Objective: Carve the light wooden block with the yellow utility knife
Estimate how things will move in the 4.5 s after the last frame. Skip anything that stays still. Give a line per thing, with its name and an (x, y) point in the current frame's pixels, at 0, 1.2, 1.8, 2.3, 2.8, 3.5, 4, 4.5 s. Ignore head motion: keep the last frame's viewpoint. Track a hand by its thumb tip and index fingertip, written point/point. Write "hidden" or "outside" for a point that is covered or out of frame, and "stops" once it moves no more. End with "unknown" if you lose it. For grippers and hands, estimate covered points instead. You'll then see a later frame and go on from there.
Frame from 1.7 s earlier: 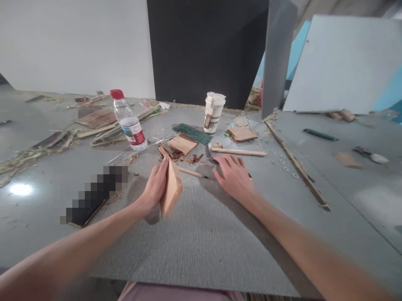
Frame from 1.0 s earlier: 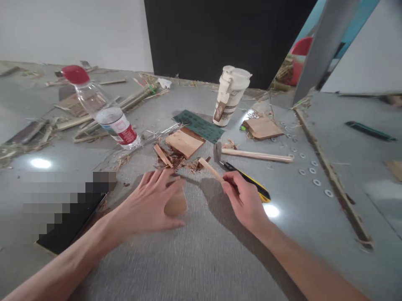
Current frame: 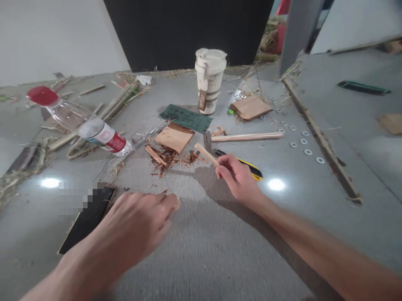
light wooden block: (171, 206) (178, 221) stops
small wooden-handled chisel: (210, 157) (180, 191) (177, 187) (177, 184) (179, 187) (181, 183) stops
left hand: (168, 212)/(169, 217) (181, 182)/(185, 180) (176, 177)/(172, 195) (174, 175)/(176, 192) (184, 186)/(183, 199) (177, 173)/(181, 189) (179, 173)/(179, 189) (181, 176)/(176, 191)
right hand: (218, 167)/(219, 172) (203, 190)/(199, 188) (244, 147)/(243, 140) (239, 146)/(245, 144) (242, 145)/(245, 141) (244, 144)/(243, 145) (240, 138)/(250, 148) unknown

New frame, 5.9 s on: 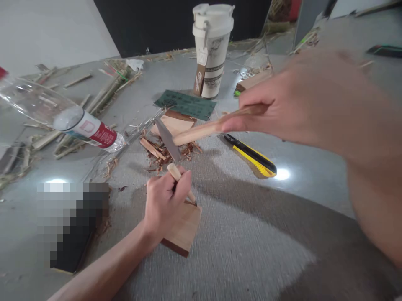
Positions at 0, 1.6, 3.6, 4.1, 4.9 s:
light wooden block: (183, 227) (183, 227) (170, 206) (166, 200) (157, 186)
small wooden-handled chisel: (183, 184) (185, 185) (187, 178) (190, 170) (192, 171)
wooden-handled hammer: (217, 126) hidden (223, 119) (244, 85) (249, 115)
left hand: (182, 173)/(184, 193) (185, 174)/(185, 193) (199, 163)/(192, 189) (201, 161)/(195, 180) (202, 170)/(204, 177)

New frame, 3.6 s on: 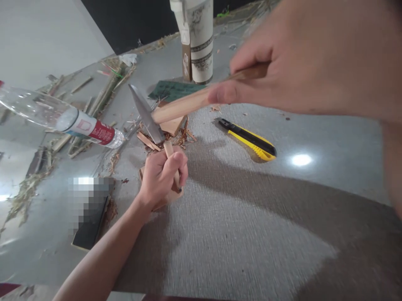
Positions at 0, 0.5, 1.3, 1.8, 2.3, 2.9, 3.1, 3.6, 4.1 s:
light wooden block: (163, 194) (159, 190) (151, 176) stops
small wooden-handled chisel: (173, 166) (179, 158) (183, 160) (185, 161) (186, 163) stops
wooden-handled hammer: (201, 100) (215, 56) (227, 91) (241, 131) (240, 103) (239, 105) (236, 114) stops
left hand: (182, 149)/(181, 177) (188, 148)/(184, 168) (192, 158)/(195, 164) (189, 163)/(197, 167) (187, 167)/(196, 172) stops
right hand: (208, 93)/(266, 85) (216, 57)/(276, 71) (241, 83)/(289, 84) (252, 138)/(292, 150) (250, 98)/(281, 104) (253, 103)/(285, 111) (252, 106)/(286, 112) (250, 108)/(285, 114) (255, 104)/(287, 112)

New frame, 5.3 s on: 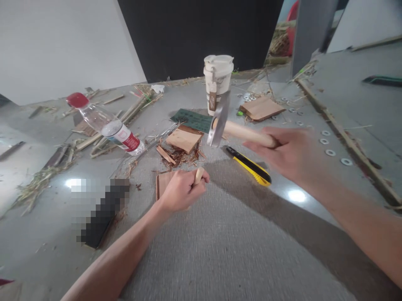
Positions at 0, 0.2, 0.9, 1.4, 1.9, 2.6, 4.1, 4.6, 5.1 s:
wooden-handled hammer: (252, 136) (256, 130) (250, 143) (245, 152) (244, 162) (243, 171) (242, 173) (241, 172) (248, 154)
left hand: (199, 182)/(205, 186) (199, 182)/(205, 186) (199, 180)/(205, 185) (199, 180)/(204, 185) (200, 179)/(204, 186) (204, 177)/(203, 186) (202, 181)/(187, 188) (202, 179)/(189, 191) (203, 179)/(190, 191)
right hand: (248, 141)/(278, 150) (266, 136)/(290, 148) unknown

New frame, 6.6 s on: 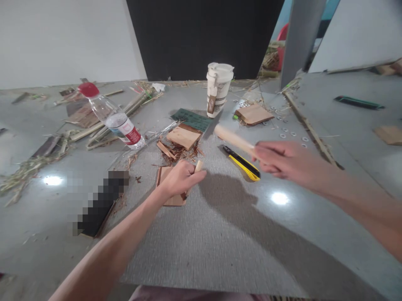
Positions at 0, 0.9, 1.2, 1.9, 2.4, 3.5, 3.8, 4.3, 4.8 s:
wooden-handled hammer: (244, 145) (239, 156) (239, 161) (241, 154) (240, 155) (242, 148) (235, 162) (236, 165) (235, 160)
right hand: (251, 147)/(263, 166) (247, 156)/(262, 172) (245, 162)/(261, 177) (247, 158)/(263, 175) (243, 160)/(259, 176) (246, 157)/(261, 173) (241, 163)/(259, 177) stops

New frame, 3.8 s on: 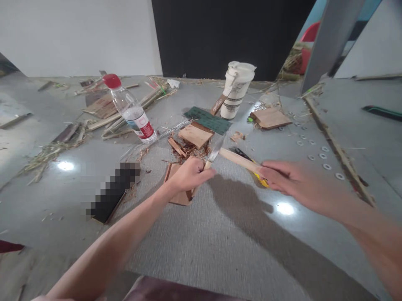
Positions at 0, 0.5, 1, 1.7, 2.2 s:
wooden-handled hammer: (249, 166) (250, 168) (250, 163) (257, 156) (262, 150)

